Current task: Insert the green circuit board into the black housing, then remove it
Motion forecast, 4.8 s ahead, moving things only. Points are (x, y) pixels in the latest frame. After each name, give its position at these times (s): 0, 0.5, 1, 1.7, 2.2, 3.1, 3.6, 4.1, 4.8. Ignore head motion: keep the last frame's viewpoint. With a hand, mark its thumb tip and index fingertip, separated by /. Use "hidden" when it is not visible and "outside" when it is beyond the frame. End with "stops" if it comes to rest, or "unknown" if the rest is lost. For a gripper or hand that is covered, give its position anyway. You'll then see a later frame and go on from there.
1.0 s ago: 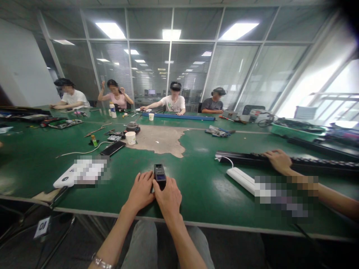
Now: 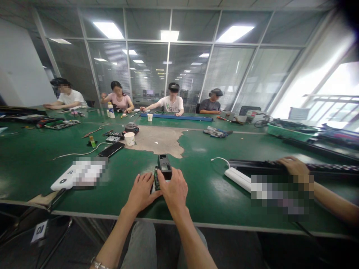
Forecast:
black plastic housing: (165, 167) (176, 169) (176, 175) (177, 176) (176, 176) (177, 176) (176, 176) (167, 168) (159, 172)
right hand: (162, 171)/(168, 171) (174, 173)/(179, 173) (175, 178)/(180, 177) (173, 181)/(185, 175) (174, 181)/(180, 178) (174, 183)/(180, 179) (175, 181)/(178, 179) (167, 173)/(170, 173) (157, 176)/(162, 176)

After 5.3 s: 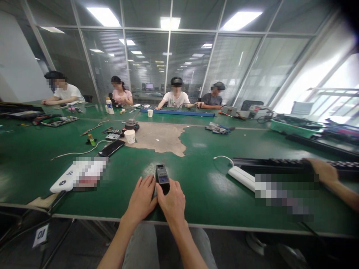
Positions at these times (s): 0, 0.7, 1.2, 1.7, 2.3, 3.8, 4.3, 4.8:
black plastic housing: (163, 177) (163, 177) (165, 170) (180, 170) (181, 177) (177, 177) (166, 175) (163, 175)
right hand: (160, 184)/(166, 182) (161, 183)/(166, 182) (163, 176)/(169, 175) (178, 175)/(183, 175) (179, 181)/(184, 180) (176, 182)/(180, 180) (166, 178)/(170, 179) (160, 180)/(167, 180)

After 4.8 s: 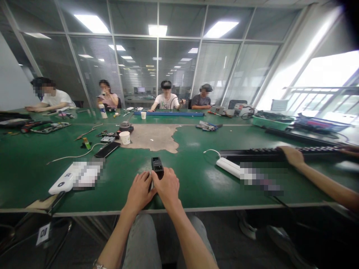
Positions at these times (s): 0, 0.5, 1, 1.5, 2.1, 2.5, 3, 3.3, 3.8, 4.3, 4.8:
black plastic housing: (158, 167) (158, 171) (158, 172) (158, 171) (157, 170) (160, 163) (173, 166) (174, 168) (174, 170) (174, 169) (161, 166)
right hand: (155, 172)/(161, 172) (155, 179)/(164, 170) (157, 179)/(164, 172) (155, 177)/(161, 177) (155, 176)/(160, 173) (159, 170)/(164, 167) (171, 171)/(176, 169) (173, 173)/(177, 172) (172, 175)/(184, 169) (174, 173)/(177, 172) (161, 169)/(164, 169)

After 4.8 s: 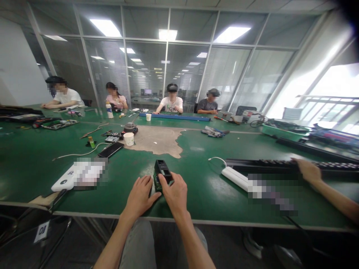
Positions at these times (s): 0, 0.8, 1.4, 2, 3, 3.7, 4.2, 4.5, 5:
black plastic housing: (163, 172) (159, 173) (159, 177) (159, 180) (159, 199) (157, 198) (156, 196) (157, 194) (173, 188)
green circuit board: (157, 181) hidden hidden hidden hidden hidden hidden (151, 209) (157, 201)
left hand: (159, 193)/(156, 179) (157, 194)/(156, 178) (155, 193)/(155, 176) (154, 197)/(157, 180) (155, 213)/(158, 199) (148, 194)/(151, 192) (150, 196)/(152, 194) stops
right hand: (163, 175)/(166, 175) (158, 176)/(163, 178) (156, 184)/(167, 177) (157, 188)/(162, 187) (154, 208)/(163, 205) (153, 204)/(161, 203) (153, 203)/(160, 200) (154, 200)/(161, 197) (170, 194)/(176, 191)

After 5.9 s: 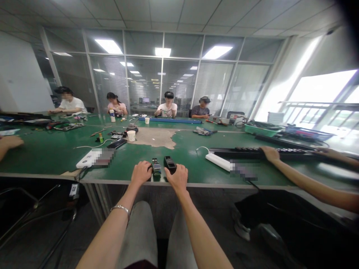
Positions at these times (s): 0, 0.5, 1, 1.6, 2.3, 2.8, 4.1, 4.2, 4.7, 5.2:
black plastic housing: (170, 164) (169, 165) (168, 165) (168, 166) (168, 167) (167, 168) (158, 164) (157, 165) (154, 166) (154, 166)
left hand: (152, 167)/(153, 167) (154, 169)/(155, 166) (154, 170)/(155, 167) (153, 172)/(155, 170) (154, 173)/(156, 171) (154, 175)/(155, 173) (150, 177)/(149, 157) (149, 176)/(148, 156) (153, 181)/(148, 155) (153, 175)/(147, 154)
right hand: (167, 168)/(175, 166) (168, 170)/(173, 168) (167, 169)/(172, 168) (166, 172)/(171, 171) (167, 171)/(171, 171) (166, 174)/(169, 173) (155, 168)/(161, 169) (155, 168)/(160, 169) (153, 172)/(159, 172) (153, 171)/(158, 170)

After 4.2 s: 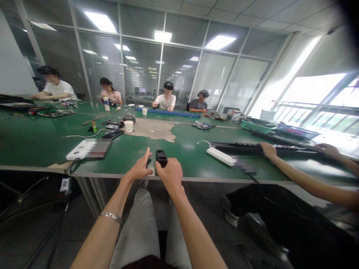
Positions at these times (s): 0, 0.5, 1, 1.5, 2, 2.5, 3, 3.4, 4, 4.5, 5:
black plastic housing: (162, 158) (158, 159) (157, 160) (170, 152) (177, 161) (177, 162) (174, 160) (166, 153) (159, 154) (158, 156) (158, 159)
left hand: (152, 171)/(150, 148) (156, 176)/(150, 148) (155, 169)/(149, 147) (159, 173)/(148, 147) (160, 174)/(149, 147) (160, 172)/(149, 147) (160, 172)/(149, 147) (156, 170)/(147, 147) (148, 160)/(148, 155) (150, 161)/(150, 159) (151, 162)/(152, 161)
right hand: (159, 162)/(165, 164) (157, 166)/(162, 166) (156, 165)/(162, 164) (169, 158)/(173, 156) (175, 165)/(180, 166) (173, 167)/(182, 163) (172, 162)/(177, 164) (164, 157)/(169, 157) (157, 158)/(163, 159) (156, 160)/(162, 161) (156, 165)/(162, 165)

